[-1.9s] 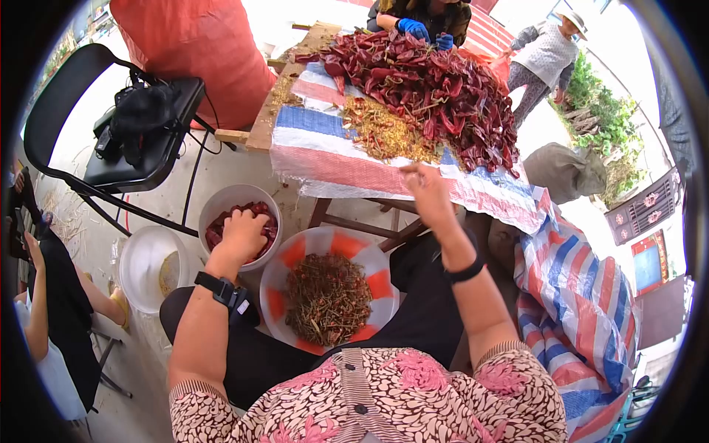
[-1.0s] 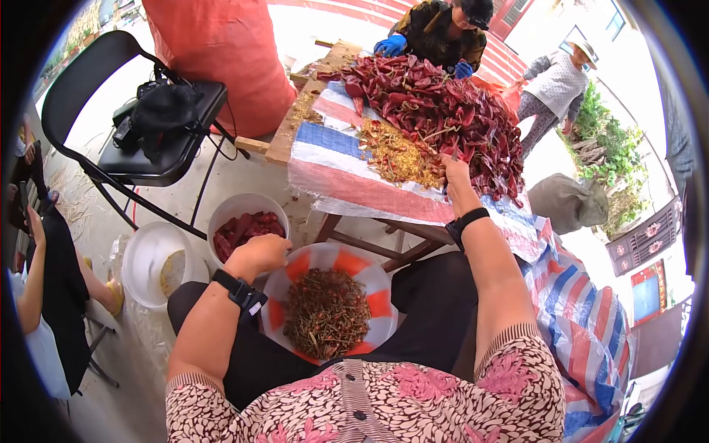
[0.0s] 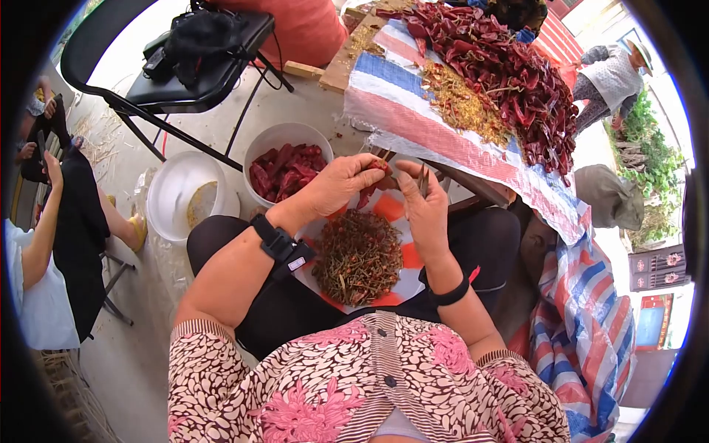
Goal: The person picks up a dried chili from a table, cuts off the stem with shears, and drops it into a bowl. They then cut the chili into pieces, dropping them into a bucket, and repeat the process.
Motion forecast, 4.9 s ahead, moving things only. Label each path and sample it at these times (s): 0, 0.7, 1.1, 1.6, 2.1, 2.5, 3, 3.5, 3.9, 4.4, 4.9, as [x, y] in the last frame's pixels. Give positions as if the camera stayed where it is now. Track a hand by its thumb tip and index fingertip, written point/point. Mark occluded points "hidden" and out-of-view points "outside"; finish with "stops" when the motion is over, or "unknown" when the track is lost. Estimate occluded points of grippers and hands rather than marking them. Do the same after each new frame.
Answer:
small blue-handled shears: [423, 181] [418, 181] [425, 192] [423, 200] [411, 200] [406, 202] [413, 226] [414, 206] [406, 210] [408, 246] [405, 224]
dried red chili: [376, 174] [382, 185] [384, 193] [384, 182] [382, 187] [382, 191] [386, 200] [387, 198] [386, 210] [389, 230] [386, 221]
left hand: [381, 174]/[388, 173] [384, 192]/[383, 197] [389, 199]/[388, 209] [384, 187]/[390, 189] [385, 192]/[388, 192] [381, 199]/[382, 200] [388, 205]/[391, 206] [390, 197]/[392, 207] [392, 210]/[389, 221] [388, 225]/[390, 240] [390, 213]/[386, 232]
right hand: [399, 176]/[398, 167] [398, 170]/[396, 178] [417, 172]/[408, 185] [419, 209]/[418, 203] [406, 209]/[411, 193] [403, 212]/[405, 199] [412, 207]/[400, 222] [402, 213]/[409, 205] [402, 217]/[408, 206] [416, 233]/[401, 254] [404, 225]/[392, 229]

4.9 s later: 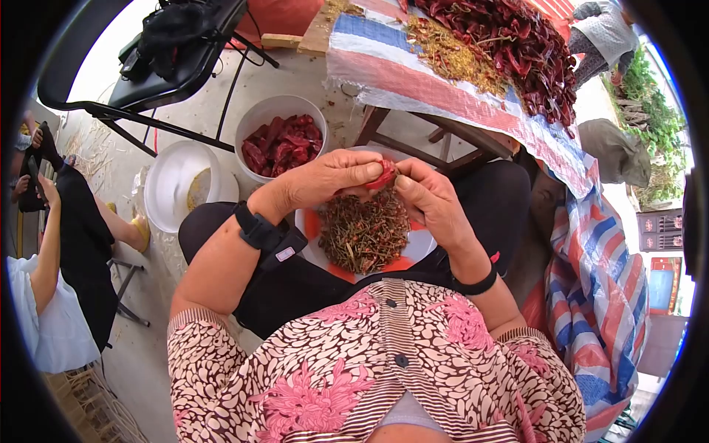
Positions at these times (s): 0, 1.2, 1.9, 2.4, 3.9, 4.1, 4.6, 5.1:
small blue-handled shears: [401, 177] [392, 211] [505, 110] hidden hidden [530, 83] [464, 144] [450, 135]
dried red chili: [380, 175] [305, 126] hidden hidden hidden hidden hidden hidden
dried red chili: hidden hidden hidden hidden hidden [525, 74] [424, 118] [402, 126]
left hand: [383, 166]/[382, 187] [299, 130]/[298, 124] [315, 159]/[315, 144] [325, 156]/[325, 149] [292, 135]/[294, 95] [314, 135]/[317, 104] [394, 131]/[411, 98] [405, 131]/[414, 121]
right hand: [400, 177]/[388, 184] [389, 220]/[392, 206] [495, 108]/[499, 103] [522, 71]/[526, 70] [514, 76]/[513, 69] [521, 84]/[520, 78] [453, 124]/[437, 117] [424, 134]/[418, 118]

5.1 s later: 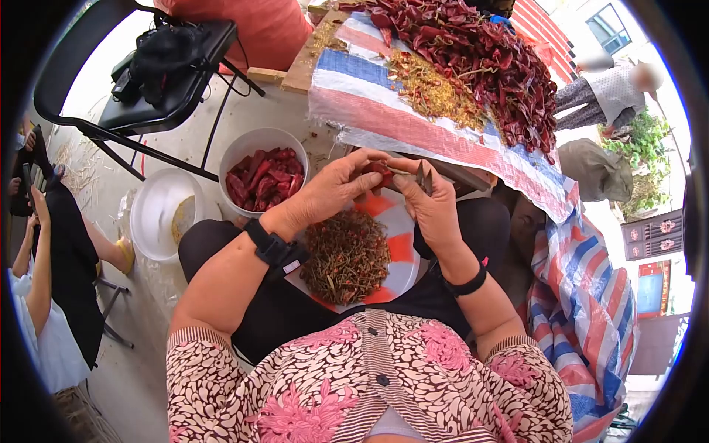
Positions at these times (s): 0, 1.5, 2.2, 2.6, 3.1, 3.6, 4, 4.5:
small blue-handled shears: [424, 181] [408, 195] [397, 196] [389, 194] [384, 208] [394, 209] [403, 209] [414, 210]
dried red chili: [378, 172] [376, 203] [368, 185] [365, 186] [368, 207] [371, 213] [368, 217] [353, 236]
left hand: [381, 177]/[390, 166] [372, 217]/[377, 202] [368, 193]/[379, 180] [367, 197]/[372, 188] [374, 217]/[376, 219] [372, 214]/[375, 215] [373, 211]/[373, 220] [363, 225]/[360, 237]
right hand: [398, 180]/[393, 164] [391, 188]/[385, 191] [389, 205]/[396, 195] [386, 204]/[394, 191] [383, 213]/[383, 213] [394, 214]/[389, 223] [382, 212]/[375, 196] [405, 191]/[397, 199]

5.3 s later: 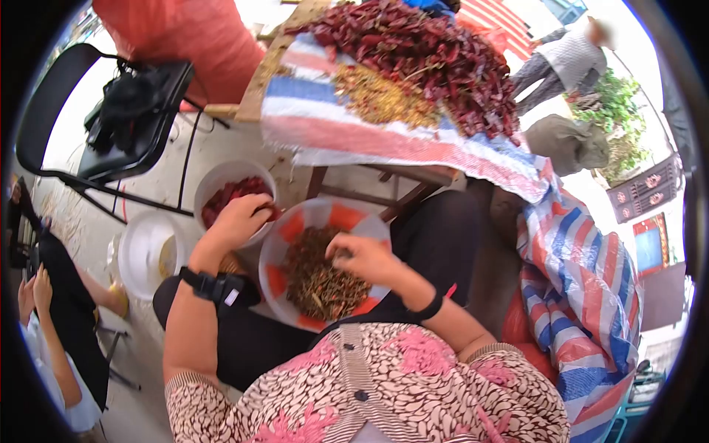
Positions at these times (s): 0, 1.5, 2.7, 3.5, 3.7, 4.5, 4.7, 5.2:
small blue-handled shears: [341, 254] [475, 151] [350, 203] [342, 206] [341, 208] [345, 217] [346, 224] [358, 254]
dried red chili: hidden [448, 117] [316, 188] [317, 197] [320, 203] [325, 215] [324, 224] [321, 229]
left hand: [268, 214]/[271, 206] [297, 206]/[303, 185] [314, 195]/[315, 180] [315, 204]/[317, 195] [321, 211]/[321, 206] [323, 216]/[323, 217] [327, 225]/[328, 226] [316, 225]/[323, 225]
right hand: [336, 263]/[331, 254] [469, 123]/[471, 123] [336, 214]/[343, 193] [337, 216]/[343, 201] [337, 218]/[344, 209] [342, 227]/[349, 212] [340, 235]/[346, 222] [340, 232]/[332, 248]

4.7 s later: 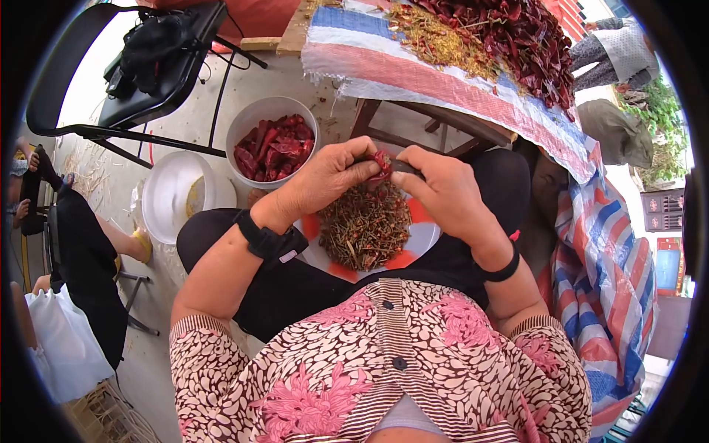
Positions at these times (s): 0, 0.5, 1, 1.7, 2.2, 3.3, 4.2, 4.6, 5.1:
small blue-handled shears: [403, 168] [417, 204] [402, 176] [394, 191] [395, 217] [384, 219] [504, 127] [549, 90] [438, 164]
dried red chili: [379, 166] [376, 171] [368, 173] [366, 192] [361, 208] [306, 148] hidden hidden hidden
dried red chili: hidden hidden hidden hidden hidden hidden hidden [531, 58] [379, 130]
left hand: [382, 167]/[382, 169] [371, 165]/[377, 167] [371, 163]/[372, 164] [369, 189]/[369, 189] [363, 207]/[370, 207] [303, 160]/[309, 136] [321, 174]/[324, 157] [358, 162]/[362, 148] [372, 116]/[389, 113]
right hand: [396, 180]/[403, 167] [399, 177]/[387, 195] [387, 188]/[388, 175] [382, 204]/[385, 191] [405, 203]/[389, 232] [383, 230]/[384, 214] [528, 89]/[528, 75] [536, 82]/[542, 75] [413, 160]/[415, 144]

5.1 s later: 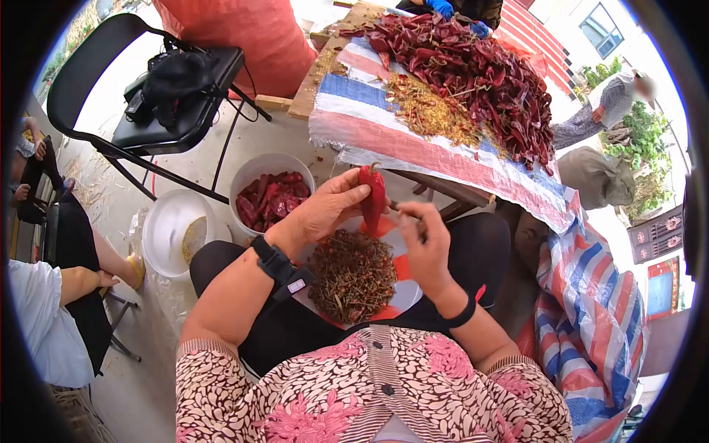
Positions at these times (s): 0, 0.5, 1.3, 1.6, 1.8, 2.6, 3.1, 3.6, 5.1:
small blue-handled shears: [420, 227] [404, 204] [398, 201] [412, 202] [408, 215] [396, 246] [527, 160] [536, 153] [409, 201]
dried red chili: [372, 197] [367, 205] [374, 192] [384, 203] [382, 213] [325, 186] hidden hidden hidden
dried red chili: hidden hidden hidden hidden hidden hidden hidden [532, 149] [372, 201]
left hand: [368, 186]/[381, 182] [385, 216]/[385, 186] [381, 196]/[383, 205] [386, 208]/[391, 211] [383, 215]/[392, 215] [327, 198]/[333, 177] [308, 226]/[315, 196] [314, 226]/[321, 203] [374, 209]/[371, 200]
right hand: [399, 223]/[402, 209] [384, 197]/[385, 191] [388, 192]/[389, 185] [401, 188]/[401, 190] [399, 197]/[397, 197] [385, 249]/[381, 246] [524, 164]/[528, 160] [528, 151]/[531, 148] [386, 199]/[386, 197]

